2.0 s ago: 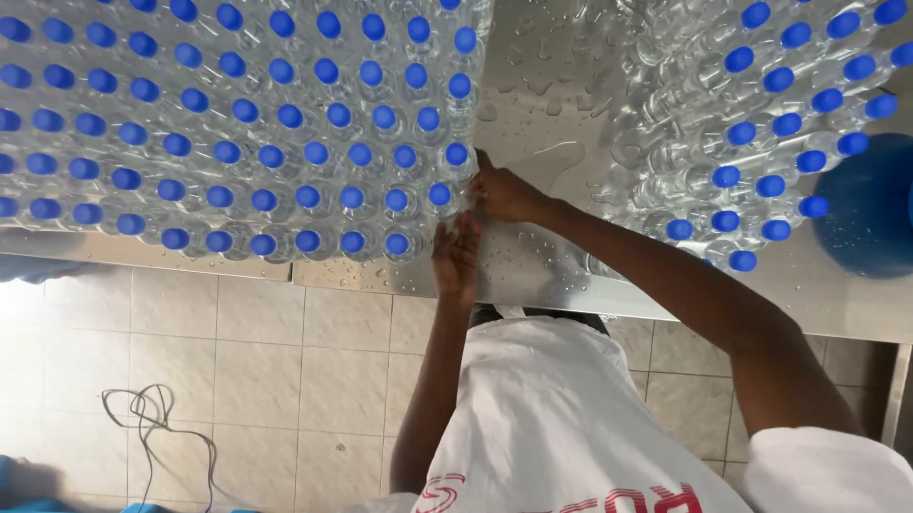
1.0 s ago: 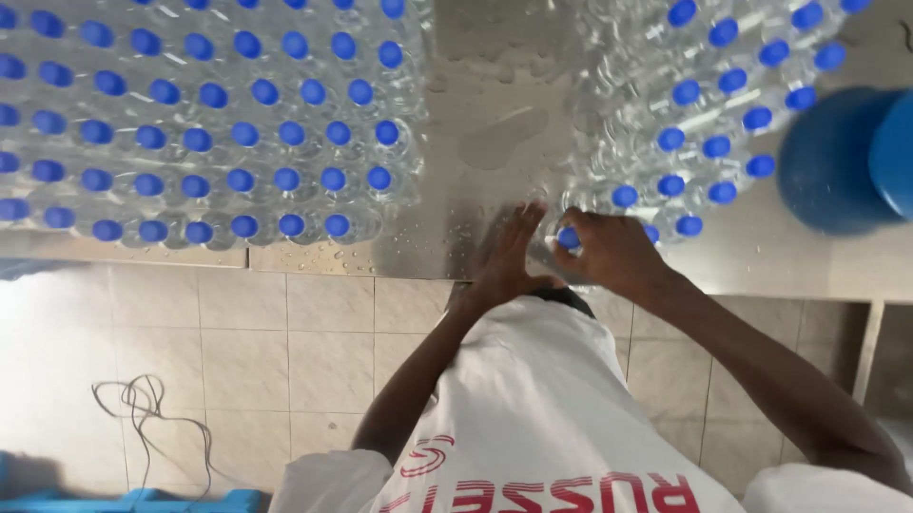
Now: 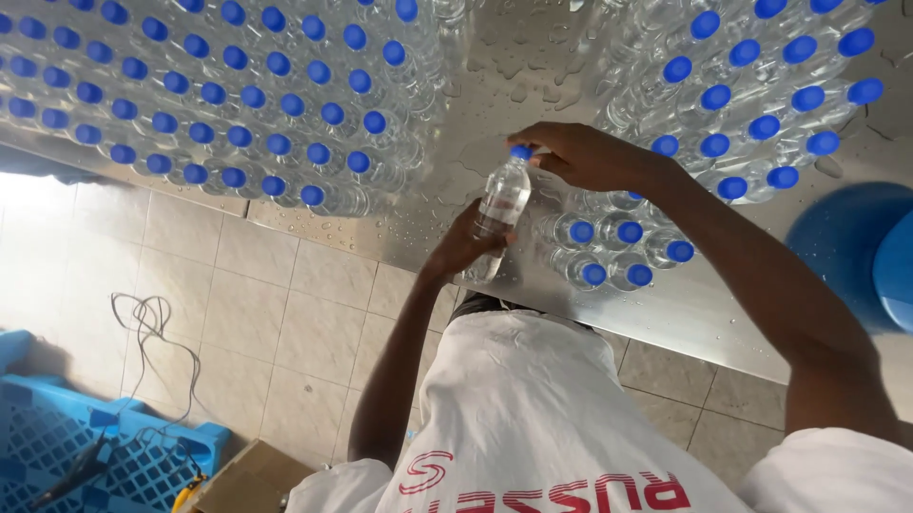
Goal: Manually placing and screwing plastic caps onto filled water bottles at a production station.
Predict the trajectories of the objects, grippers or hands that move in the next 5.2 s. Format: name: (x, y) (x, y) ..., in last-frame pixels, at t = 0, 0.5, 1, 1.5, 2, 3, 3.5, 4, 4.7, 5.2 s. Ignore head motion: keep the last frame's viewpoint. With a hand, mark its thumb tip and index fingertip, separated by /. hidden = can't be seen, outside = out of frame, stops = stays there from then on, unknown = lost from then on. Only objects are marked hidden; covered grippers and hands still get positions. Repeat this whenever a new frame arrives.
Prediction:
clear water bottle with blue cap: (499, 211) (453, 241) (408, 257) (398, 275) (372, 230) (358, 210) stops
clear water bottle with blue cap: hidden hidden hidden hidden hidden (535, 196) (491, 205) (489, 221) (472, 284) (514, 108)
left hand: (517, 236)/(508, 207) (483, 272)/(495, 224) (446, 288)/(475, 258) (425, 304)/(450, 278) (428, 248)/(385, 221) (504, 248)/(488, 192) (494, 221)/(475, 190) (503, 233)/(501, 209) (438, 297)/(479, 305) (517, 146)/(476, 82)
right hand: (531, 160)/(515, 145) (525, 169)/(568, 196) (509, 211)/(551, 228) (478, 224)/(509, 236) (384, 235)/(382, 210) (545, 194)/(569, 169) (527, 156)/(534, 120) (527, 168)/(508, 152) (525, 261)/(542, 238) (516, 68)/(522, 67)

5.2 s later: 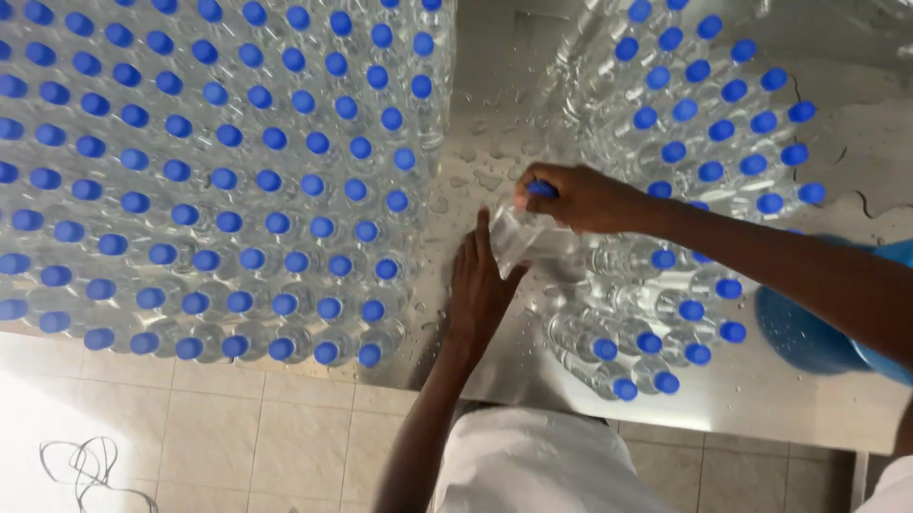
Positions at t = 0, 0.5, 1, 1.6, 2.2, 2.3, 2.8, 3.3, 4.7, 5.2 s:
clear water bottle with blue cap: (519, 228) (495, 108) outside outside outside outside outside outside hidden hidden
clear water bottle with blue cap: hidden hidden hidden (522, 143) (491, 298) (488, 300) (504, 328) (520, 341) (513, 240) (487, 125)
left hand: (530, 265)/(483, 212) (477, 359)/(444, 320) (484, 366)/(463, 333) (516, 309)/(470, 256) (509, 320)/(486, 293) (517, 321)/(489, 287) (524, 363)/(516, 323) (521, 390)/(509, 328) (536, 284)/(477, 222) (482, 339)/(444, 299)

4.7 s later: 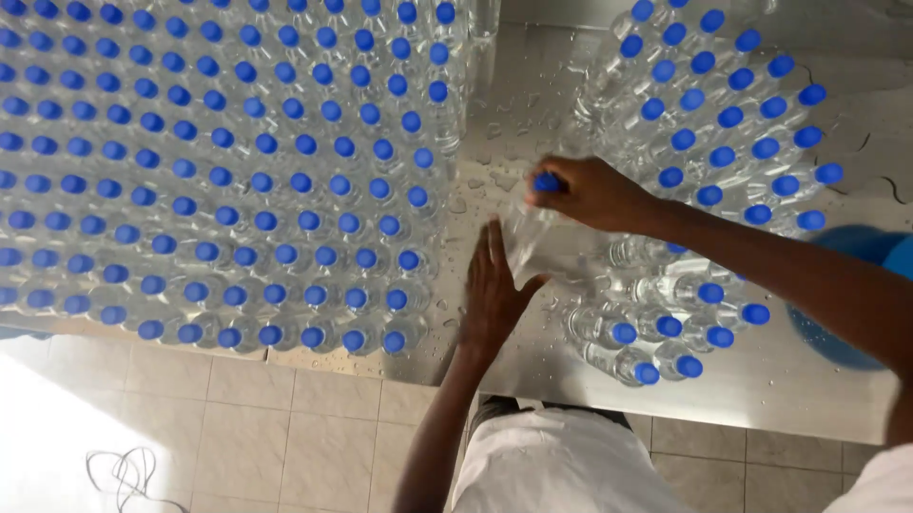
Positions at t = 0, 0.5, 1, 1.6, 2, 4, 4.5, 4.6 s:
clear water bottle with blue cap: (528, 231) (500, 125) (476, 32) (483, 46) hidden hidden hidden hidden
clear water bottle with blue cap: hidden hidden hidden (557, 173) (519, 296) (524, 421) (495, 264) (494, 260)
left hand: (552, 275)/(494, 217) (502, 333)/(464, 295) (508, 328)/(481, 289) (544, 315)/(508, 264) (536, 322)/(521, 282) (533, 406)/(564, 384) (517, 304)/(460, 263) (523, 304)/(461, 258)

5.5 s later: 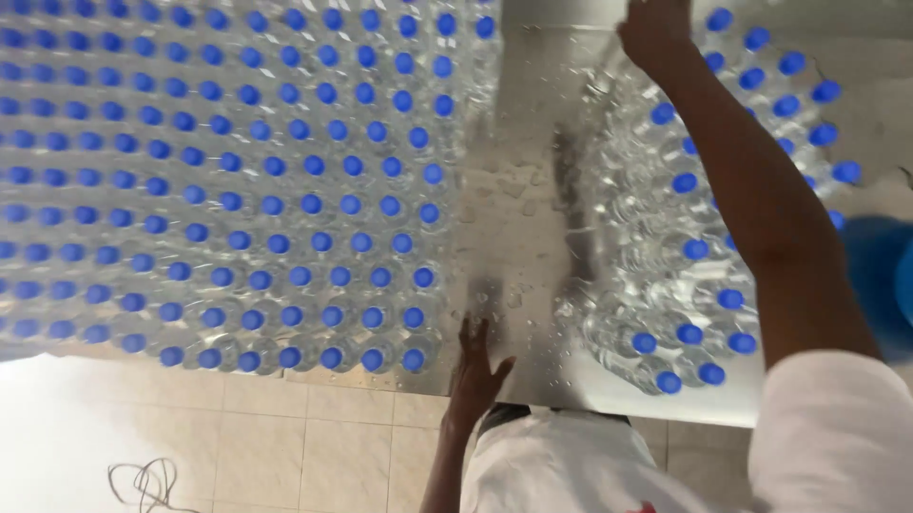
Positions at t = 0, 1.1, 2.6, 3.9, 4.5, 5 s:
clear water bottle with blue cap: hidden (524, 315) (508, 222) (477, 109) stops
clear water bottle with blue cap: hidden hidden hidden (557, 254) (513, 318) (531, 329)
left hand: (513, 357)/(483, 316) (545, 317)/(527, 291) (540, 274)/(488, 220) (567, 330)/(517, 268) (546, 321)/(509, 290) (566, 361)/(545, 302)

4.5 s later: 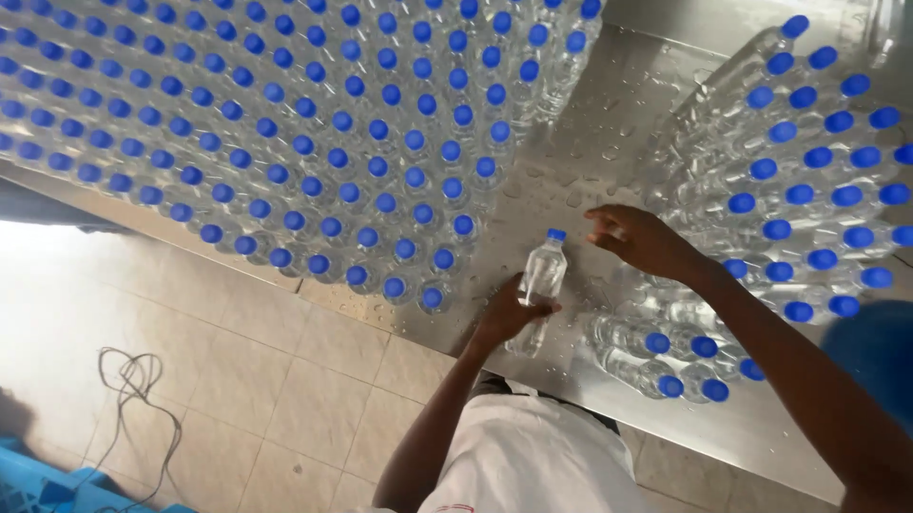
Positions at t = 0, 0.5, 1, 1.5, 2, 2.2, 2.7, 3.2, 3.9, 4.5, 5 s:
clear water bottle with blue cap: (538, 292) (557, 299) (542, 344) (565, 309) (552, 191) (556, 121) stops
clear water bottle with blue cap: hidden hidden hidden hidden hidden hidden hidden (630, 256) (536, 315) (574, 342) (556, 374)
left hand: (569, 302)/(538, 268) (583, 338)/(574, 282) (540, 378)/(575, 335) (559, 337)/(563, 282) (557, 286)/(527, 225) (538, 321)/(505, 269) (546, 331)/(525, 279) (590, 333)/(573, 274) (553, 323)/(550, 307) (574, 366)/(585, 340) (536, 389)/(586, 367)
right hand: (592, 237)/(586, 215) (597, 258)/(596, 251) (613, 330)/(600, 304) (611, 269)/(633, 301) (561, 166)/(575, 156) (547, 97)/(568, 87) (667, 162)/(677, 145) (658, 248)/(673, 227) (589, 271)/(584, 255) (609, 287)/(639, 310) (610, 333)/(635, 343)

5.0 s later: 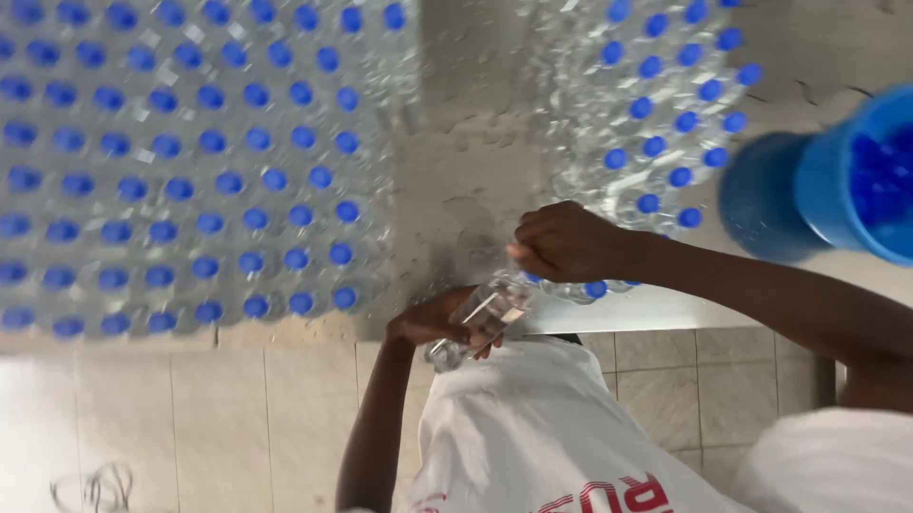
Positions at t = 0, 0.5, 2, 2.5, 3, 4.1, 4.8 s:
blue plastic bucket of caps: (863, 178) (863, 178) outside outside outside hidden hidden
clear water bottle with blue cap: hidden hidden (586, 81) (586, 81) (586, 81) (500, 254) (466, 257)
left hand: (472, 338)/(512, 298) (458, 348)/(510, 334) (417, 116)/(418, 137) (349, 134)/(362, 140) (395, 107)/(383, 105) (523, 298)/(495, 246) (493, 277)/(473, 257)
right hand: (516, 258)/(544, 258) (533, 300)/(534, 274) (896, 169)/(883, 173) outside unknown

